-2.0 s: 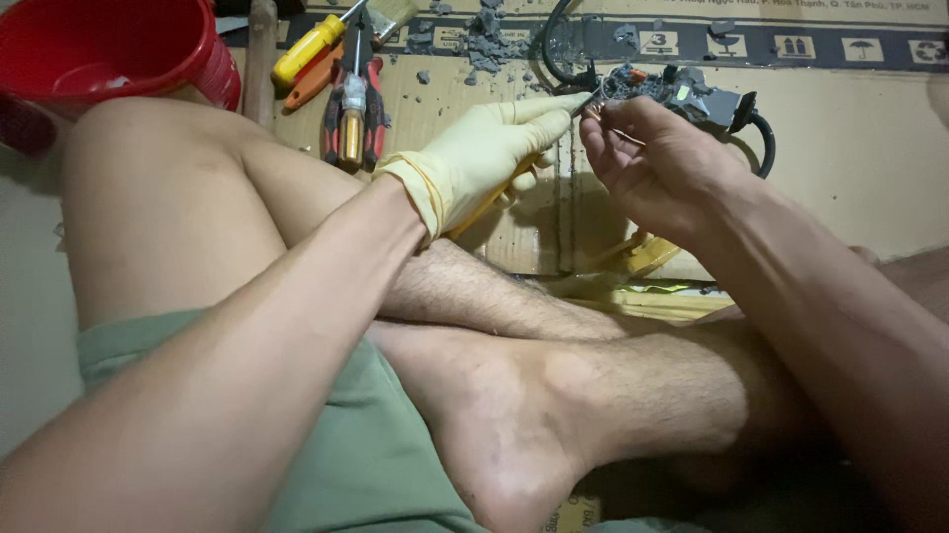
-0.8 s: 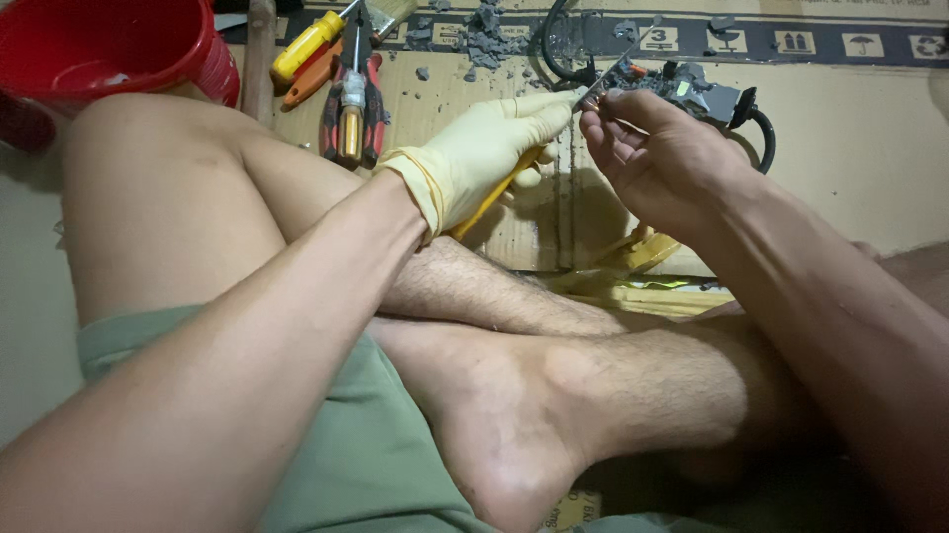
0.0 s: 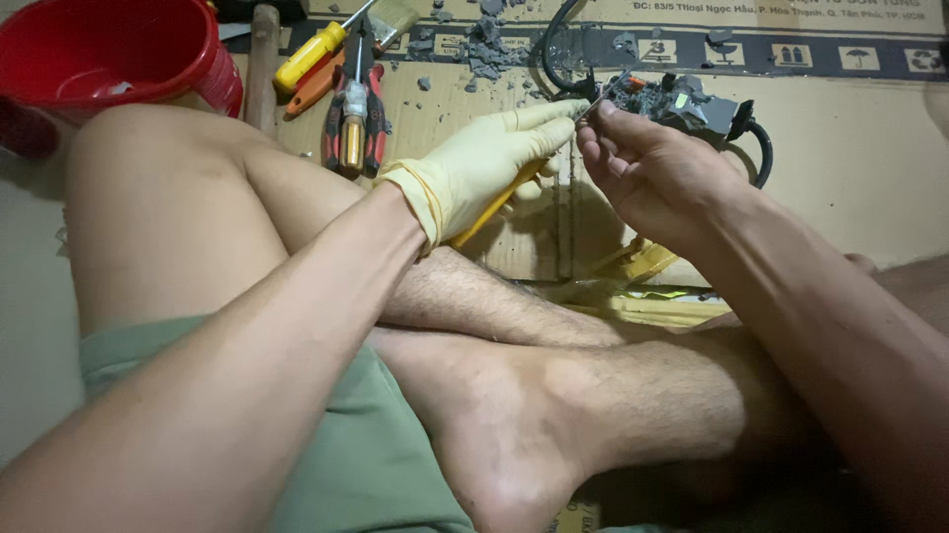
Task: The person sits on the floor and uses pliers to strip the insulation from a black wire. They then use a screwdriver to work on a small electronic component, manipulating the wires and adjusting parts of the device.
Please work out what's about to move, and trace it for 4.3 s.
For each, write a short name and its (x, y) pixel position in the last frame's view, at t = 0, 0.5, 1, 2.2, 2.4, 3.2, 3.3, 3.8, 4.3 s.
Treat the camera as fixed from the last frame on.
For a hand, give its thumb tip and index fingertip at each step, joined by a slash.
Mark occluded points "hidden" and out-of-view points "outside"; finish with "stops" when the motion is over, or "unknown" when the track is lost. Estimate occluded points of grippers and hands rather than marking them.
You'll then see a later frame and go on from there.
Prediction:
left hand: (570, 133)/(590, 112) (573, 118)/(581, 117) (570, 118)/(578, 119) (573, 119)/(576, 151) (563, 115)/(563, 139) (572, 129)/(587, 134) (572, 121)/(589, 133) (564, 116)/(580, 132) (569, 118)/(579, 138)
right hand: (604, 115)/(595, 118) (601, 106)/(602, 117) (604, 109)/(601, 117) (593, 135)/(587, 119) (592, 136)/(580, 125) (585, 145)/(608, 133) (582, 144)/(605, 132) (583, 140)/(605, 125) (591, 135)/(593, 126)

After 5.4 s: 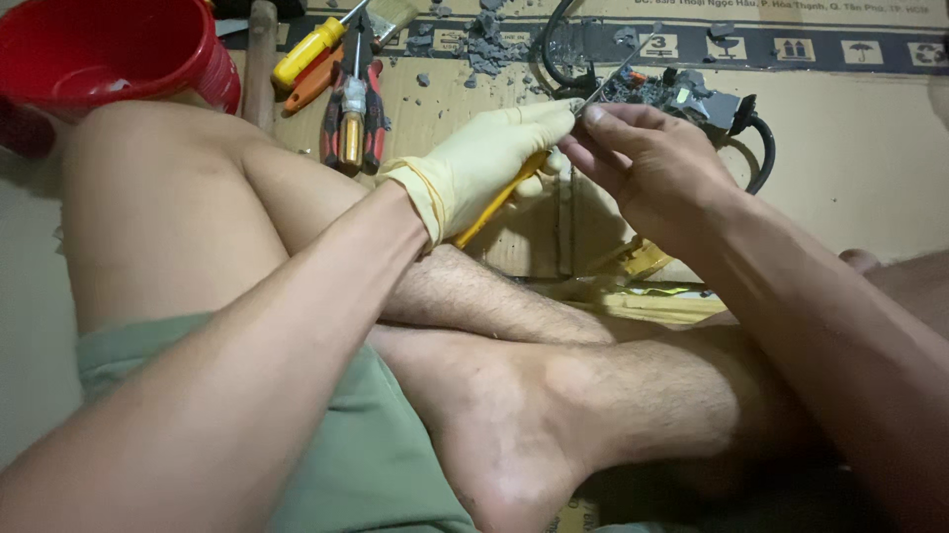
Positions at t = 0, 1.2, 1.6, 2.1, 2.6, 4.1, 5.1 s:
yellow-handled knife: (558, 141) (568, 123) (564, 129) (554, 138) stops
left hand: (572, 118)/(590, 122) (565, 118)/(583, 103) (568, 125)/(580, 96) (566, 118)/(583, 109) (572, 116)/(593, 113) (574, 116)/(594, 110) (571, 110)/(592, 119)
right hand: (595, 123)/(595, 119) (592, 120)/(595, 104) (590, 117)/(589, 114) (593, 119)/(588, 114) (594, 134)/(582, 116) (605, 117)/(599, 98) (599, 118)/(591, 104)

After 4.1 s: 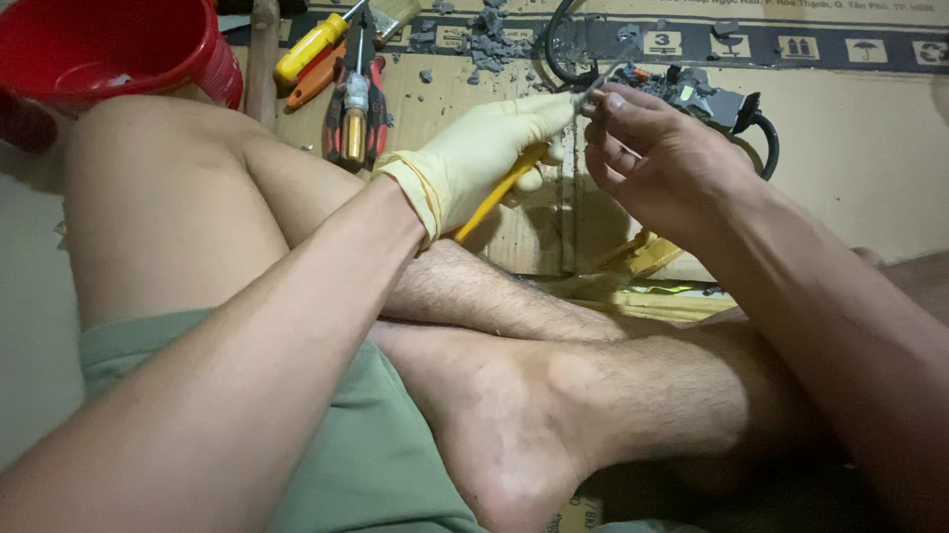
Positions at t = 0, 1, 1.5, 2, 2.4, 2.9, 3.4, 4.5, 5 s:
left hand: (576, 112)/(596, 106) (574, 106)/(595, 115) (568, 105)/(573, 127) (564, 102)/(570, 121) (568, 109)/(589, 109) (568, 106)/(592, 108) (568, 96)/(574, 117) (581, 113)/(592, 127) (581, 127)/(600, 111)
right hand: (607, 114)/(601, 95) (602, 113)/(594, 100) (600, 115)/(593, 99) (600, 125)/(601, 93) (598, 127)/(605, 89) (595, 119)/(587, 81) (608, 116)/(603, 85) (603, 134)/(591, 117) (607, 126)/(600, 125)

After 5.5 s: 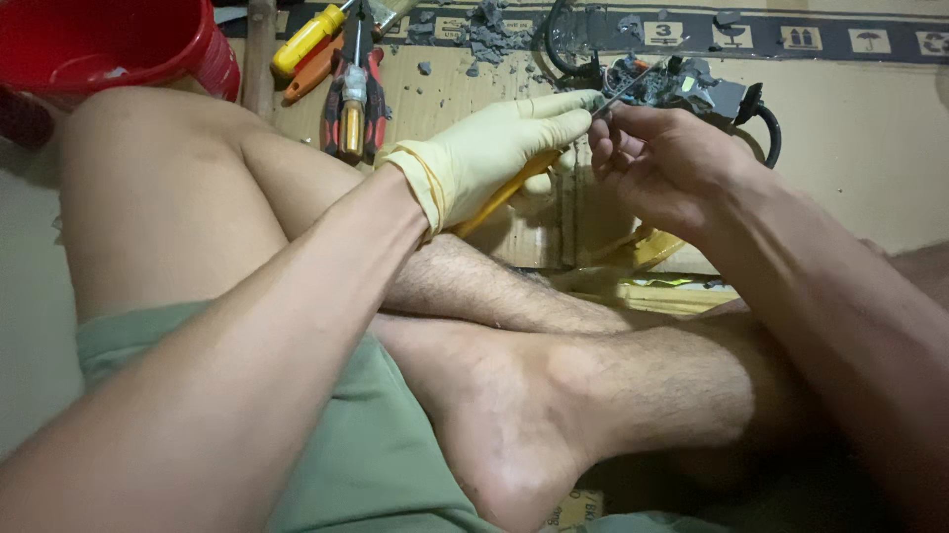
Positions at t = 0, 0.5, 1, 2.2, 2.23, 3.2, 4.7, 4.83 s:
yellow-handled knife: (562, 145) (563, 135) (557, 137) (558, 124) (558, 122) (553, 142) (529, 121) (528, 124)
left hand: (588, 125)/(605, 105) (579, 119)/(603, 108) (581, 121)/(598, 100) (571, 102)/(578, 122) (570, 100)/(581, 117) (582, 119)/(595, 158) (507, 141)/(520, 162) (512, 141)/(528, 158)
right hand: (614, 116)/(605, 118) (609, 103)/(607, 103) (608, 116)/(615, 95) (606, 111)/(608, 94) (608, 113)/(610, 93) (596, 124)/(580, 123) (617, 114)/(608, 104) (617, 112)/(607, 101)

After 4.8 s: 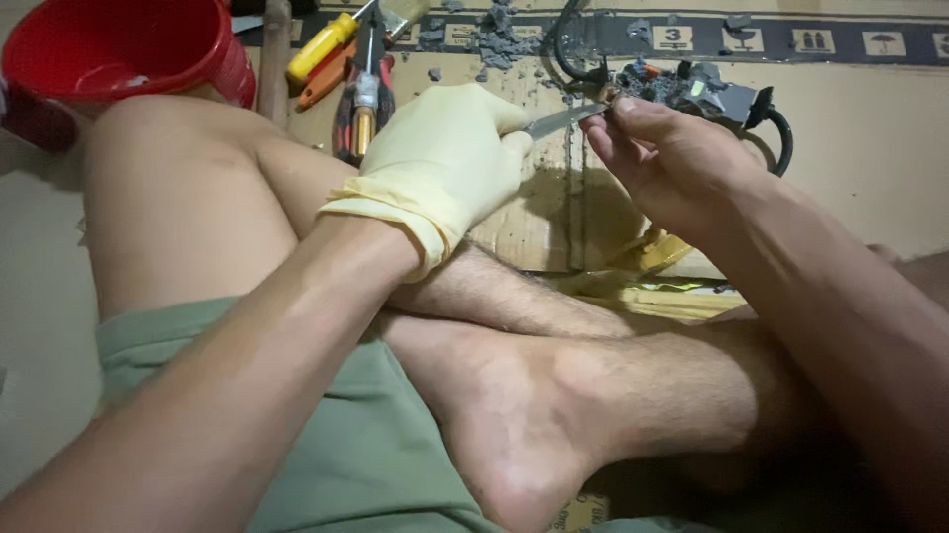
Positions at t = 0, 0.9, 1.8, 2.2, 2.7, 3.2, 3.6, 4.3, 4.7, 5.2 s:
yellow-handled knife: (534, 130) (532, 124) (467, 170) (480, 175) (480, 176) (500, 204) (527, 213) (593, 309) (502, 177) (466, 128)
small copper coil component: (609, 98) (608, 87) (597, 78) (591, 107) (572, 121) (595, 218) (518, 165) (405, 87) hidden hidden
circuit board device with black cables: (692, 92) (692, 92) (692, 92) (692, 92) (692, 92) (692, 92) (692, 92) (692, 92) (692, 92) (673, 96)
left hand: (517, 148)/(533, 164) (519, 144)/(524, 174) (478, 150)/(499, 168) (490, 170)/(510, 174) (499, 164)/(513, 169) (524, 176)/(529, 194) (527, 179)/(535, 187) (575, 216)/(568, 221) (533, 160)/(526, 131) (487, 129)/(497, 115)
right hand: (623, 117)/(614, 106) (620, 106)/(610, 98) (607, 104)/(597, 94) (599, 98)/(593, 112) (579, 130)/(583, 123) (602, 217)/(581, 223) (571, 152)/(553, 138) (402, 101)/(413, 78) (612, 121)/(617, 107) (651, 152)/(697, 105)

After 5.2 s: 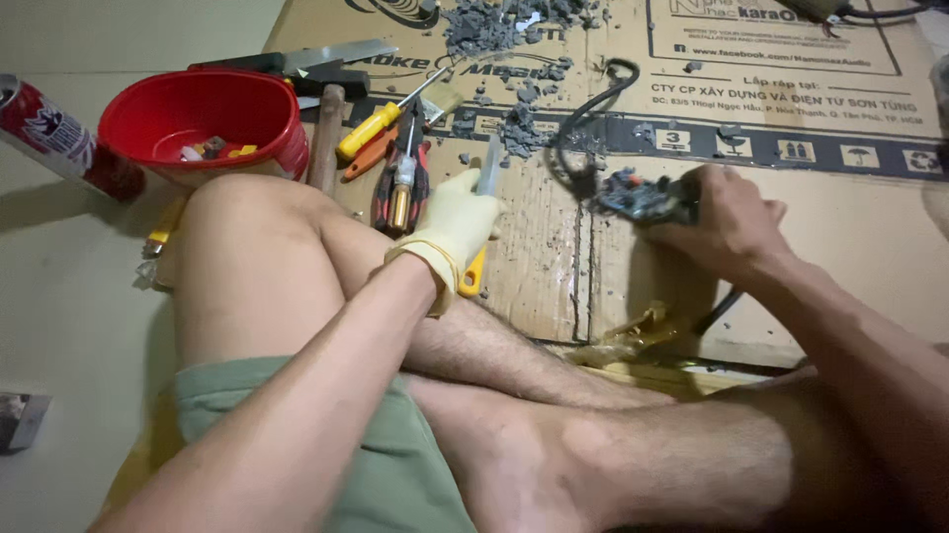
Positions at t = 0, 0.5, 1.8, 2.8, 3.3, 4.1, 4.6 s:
yellow-handled knife: (482, 212) (469, 211) (371, 114) (360, 169) stops
circuit board device with black cables: (660, 200) (620, 206) (595, 237) (587, 238) (586, 238) stops
amber-handled screwdriver: (405, 172) (405, 172) hidden hidden hidden (535, 250) hidden
left hand: (500, 212)/(508, 199) (479, 211)/(488, 191) (430, 143)/(435, 144) (523, 241)/(538, 247) (523, 231)/(533, 239) (512, 248)/(522, 248) (516, 257)/(531, 259)
right hand: (643, 238)/(683, 199) (613, 240)/(652, 193) (575, 267)/(607, 218) (569, 279)/(604, 224) (566, 272)/(605, 221) stops

